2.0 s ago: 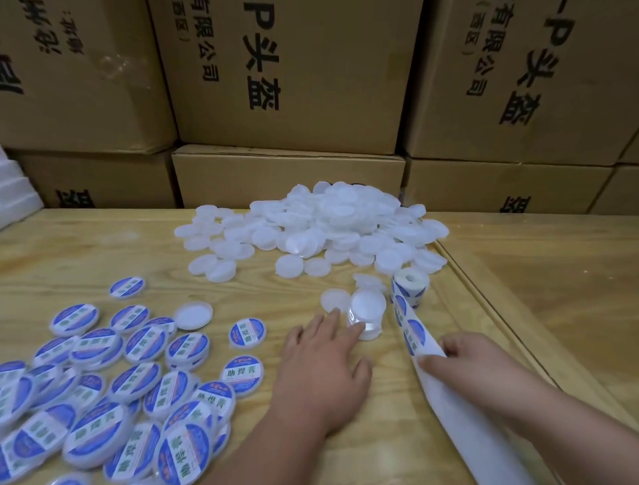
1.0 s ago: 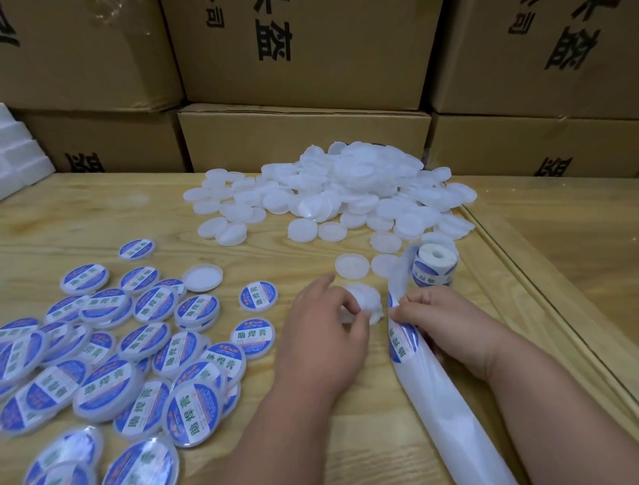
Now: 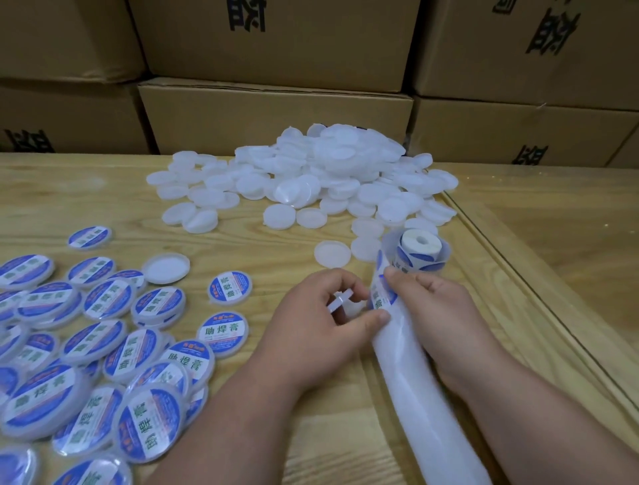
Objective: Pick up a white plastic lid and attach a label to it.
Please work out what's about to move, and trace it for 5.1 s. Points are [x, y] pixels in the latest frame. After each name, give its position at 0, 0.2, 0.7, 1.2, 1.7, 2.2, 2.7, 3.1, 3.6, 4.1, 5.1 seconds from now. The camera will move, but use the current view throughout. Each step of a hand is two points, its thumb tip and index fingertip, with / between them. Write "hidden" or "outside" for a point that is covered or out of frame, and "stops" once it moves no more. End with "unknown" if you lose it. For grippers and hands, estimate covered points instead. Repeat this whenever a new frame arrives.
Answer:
white plastic lid: [340, 300] [333, 293] [338, 298] [302, 274] [316, 284] [316, 287] [332, 284] [341, 289] [340, 288] [305, 271] [201, 247]
round blue label: [380, 291] [372, 280] [379, 295] [338, 269] [365, 286] [377, 282] [361, 294] [347, 291] [342, 291] [304, 273] [200, 248]
left hand: [384, 312]/[366, 300] [374, 299]/[362, 290] [374, 298]/[370, 287] [318, 270]/[331, 257] [340, 277]/[357, 272] [334, 273]/[350, 263] [321, 259]/[352, 255] [333, 292]/[364, 266] [337, 286]/[364, 263] [314, 237]/[326, 232] [212, 245]/[235, 237]
right hand: [385, 273]/[384, 301] [373, 301]/[373, 310] [374, 304]/[371, 304] [392, 305]/[384, 267] [392, 282]/[389, 279] [379, 290]/[384, 287] [378, 304]/[374, 307] [365, 300]/[360, 304] [359, 294]/[356, 297] [381, 285]/[374, 283] [403, 283]/[387, 277]

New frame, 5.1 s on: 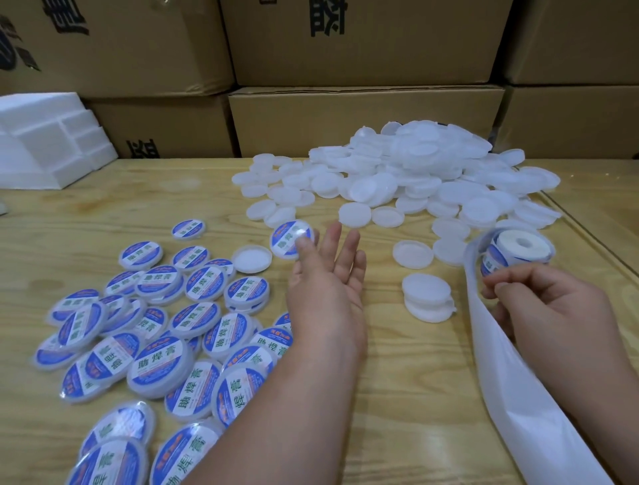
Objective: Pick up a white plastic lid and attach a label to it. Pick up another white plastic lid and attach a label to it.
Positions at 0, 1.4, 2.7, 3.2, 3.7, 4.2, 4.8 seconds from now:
label roll with backing strip: [517, 253] [522, 252] [540, 251] [540, 251] [543, 245] stops
white plastic lid: [292, 239] [263, 259] stops
white plastic lid: [426, 289] [417, 282] [436, 301] [431, 298] [398, 273] [403, 276] [404, 277]
round blue label: [292, 239] [263, 258] stops
round blue label: hidden hidden hidden hidden [430, 275] [444, 283] [458, 280]
left hand: [299, 238]/[319, 231] [416, 292]/[437, 248] [472, 303]/[465, 260] [467, 298]/[462, 260] [411, 269]/[425, 250] [417, 273]/[438, 258] [424, 265]/[437, 254]
right hand: [503, 290]/[485, 281] [471, 284]/[474, 293] [473, 302]/[468, 306] [463, 308]/[458, 308] [511, 314]/[491, 286] [469, 287]/[477, 279] [476, 293]/[482, 288]

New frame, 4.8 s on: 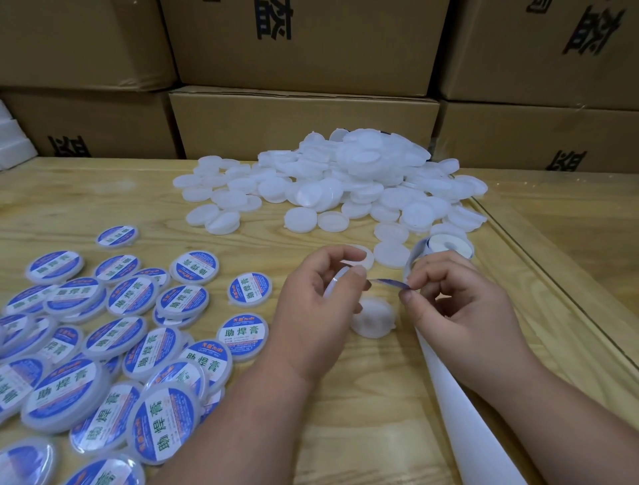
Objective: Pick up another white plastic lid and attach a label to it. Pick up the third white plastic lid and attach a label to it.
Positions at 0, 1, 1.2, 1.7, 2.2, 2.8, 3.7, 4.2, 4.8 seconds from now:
label roll with backing strip: [447, 248] [447, 248] [447, 248] [447, 248] [447, 248] [447, 248] [435, 258] [440, 257] [440, 267]
white plastic lid: [337, 282] [353, 281] [353, 282] [348, 276] [323, 256] [276, 250] [236, 289] stops
white plastic lid: [373, 318] [373, 318] [373, 318] [373, 318] [373, 318] [373, 318] [373, 315] [366, 305] [356, 291]
round blue label: [390, 283] [357, 282] [356, 283] [348, 276] [323, 255] [276, 250] [236, 288] stops
left hand: [356, 270]/[369, 259] [345, 277]/[370, 254] [348, 273]/[372, 254] [345, 295]/[366, 248] [298, 226]/[342, 243] [303, 235]/[304, 230] [402, 316]/[373, 265] [365, 275]/[381, 254] [392, 288]/[382, 278]
right hand: [405, 295]/[408, 291] [430, 277]/[367, 298] [430, 279]/[367, 298] [438, 277]/[363, 292] [470, 247]/[411, 234] [470, 264]/[460, 263] [439, 253]/[442, 282] [403, 273]/[409, 288] [392, 291]/[395, 305]

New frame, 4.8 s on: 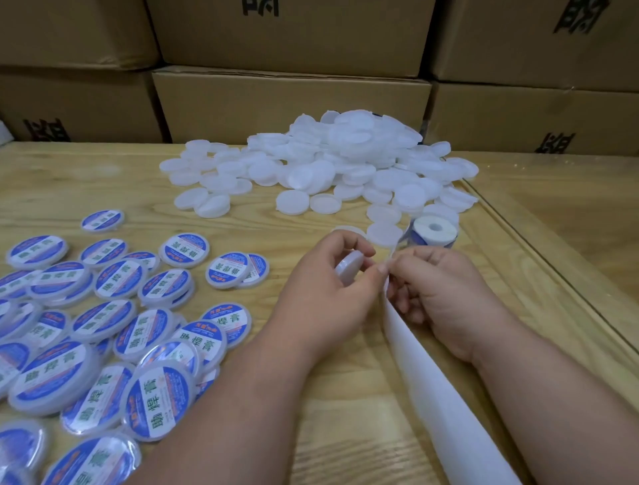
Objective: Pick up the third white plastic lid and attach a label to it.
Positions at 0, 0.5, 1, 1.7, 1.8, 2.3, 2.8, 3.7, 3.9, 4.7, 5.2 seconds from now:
white plastic lid: [348, 266] [350, 269] [325, 254] [311, 247] [313, 248] [317, 256] [338, 251] [343, 254] [340, 252] [306, 239] [278, 228]
round blue label: hidden hidden [358, 271] [357, 254] [359, 256] [383, 228] [359, 241] [348, 254] [343, 253] [307, 238] [278, 228]
left hand: [384, 265]/[374, 255] [377, 270]/[378, 263] [343, 261]/[361, 239] [332, 258]/[348, 236] [333, 261]/[349, 238] [306, 236]/[322, 221] [322, 227]/[351, 217] [342, 238]/[361, 220] [342, 256]/[357, 219] [273, 207]/[317, 227] [309, 232]/[307, 223]
right hand: [383, 269]/[387, 282] [382, 277]/[380, 289] [401, 245]/[411, 285] [386, 252]/[385, 241] [388, 251]/[382, 240] [393, 242]/[399, 241] [417, 241]/[370, 254] [415, 271]/[361, 271] [411, 262]/[353, 269] [432, 229]/[374, 224] [440, 225]/[391, 220]

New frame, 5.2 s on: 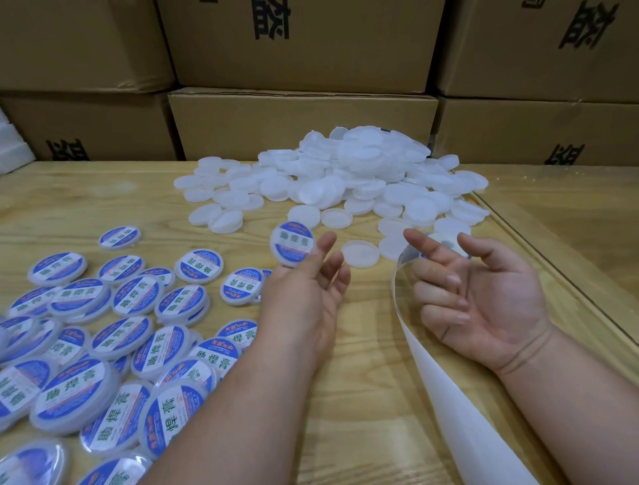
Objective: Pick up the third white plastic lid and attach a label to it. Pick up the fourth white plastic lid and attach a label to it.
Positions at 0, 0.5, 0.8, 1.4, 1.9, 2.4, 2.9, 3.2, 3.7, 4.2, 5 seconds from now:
white plastic lid: [293, 243] [230, 285] stops
white plastic lid: [359, 254] [359, 254] [359, 254] [359, 254] [375, 288] [368, 270] [362, 281] [363, 282] [366, 285] [365, 286] [344, 272]
round blue label: [293, 243] [230, 284] stops
left hand: [323, 247]/[321, 238] [263, 231]/[279, 229] [354, 283]/[373, 237] [373, 299]/[379, 250] [371, 297]/[376, 255] [374, 274]/[370, 289] [403, 268]/[379, 251] [399, 275]/[381, 248] [401, 278]/[389, 255] [389, 284]/[387, 256] [359, 277]/[376, 265]
right hand: [456, 239]/[406, 235] [429, 250]/[393, 248] [424, 253]/[390, 248] [423, 252]/[388, 248] [425, 253]/[399, 251] [390, 280]/[407, 297] [399, 287]/[396, 282] [393, 293]/[388, 287] [388, 296]/[396, 277] [385, 304]/[383, 300] [432, 290]/[430, 280]

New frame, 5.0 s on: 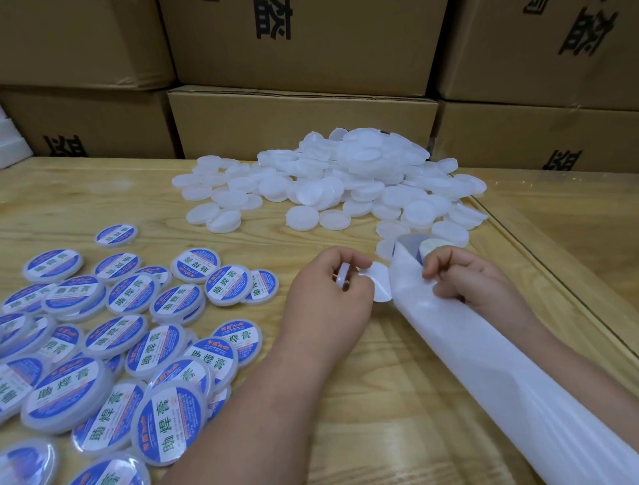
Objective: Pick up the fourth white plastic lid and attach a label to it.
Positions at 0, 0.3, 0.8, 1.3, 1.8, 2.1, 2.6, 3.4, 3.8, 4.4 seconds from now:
white plastic lid: [342, 274] [327, 267] [334, 270] [338, 280] [353, 271] [358, 272] [361, 273] [314, 251] [291, 237] [258, 248]
round blue label: [376, 282] [369, 269] [374, 281] [403, 246] [370, 272] [364, 272] [364, 273] [315, 251] [292, 236] hidden
left hand: [357, 279]/[374, 267] [345, 271]/[359, 260] [349, 273]/[370, 259] [322, 259]/[340, 244] [333, 254]/[360, 240] [350, 257]/[366, 242] [359, 261]/[370, 244] [303, 225]/[326, 234] [324, 239]/[324, 232] [304, 239]/[303, 224]
right hand: [430, 293]/[429, 283] [409, 279]/[409, 276] [389, 283]/[392, 277] [413, 265]/[424, 271] [387, 284]/[395, 291] [385, 279]/[387, 291] [380, 280]/[383, 292] [393, 274]/[380, 278] stops

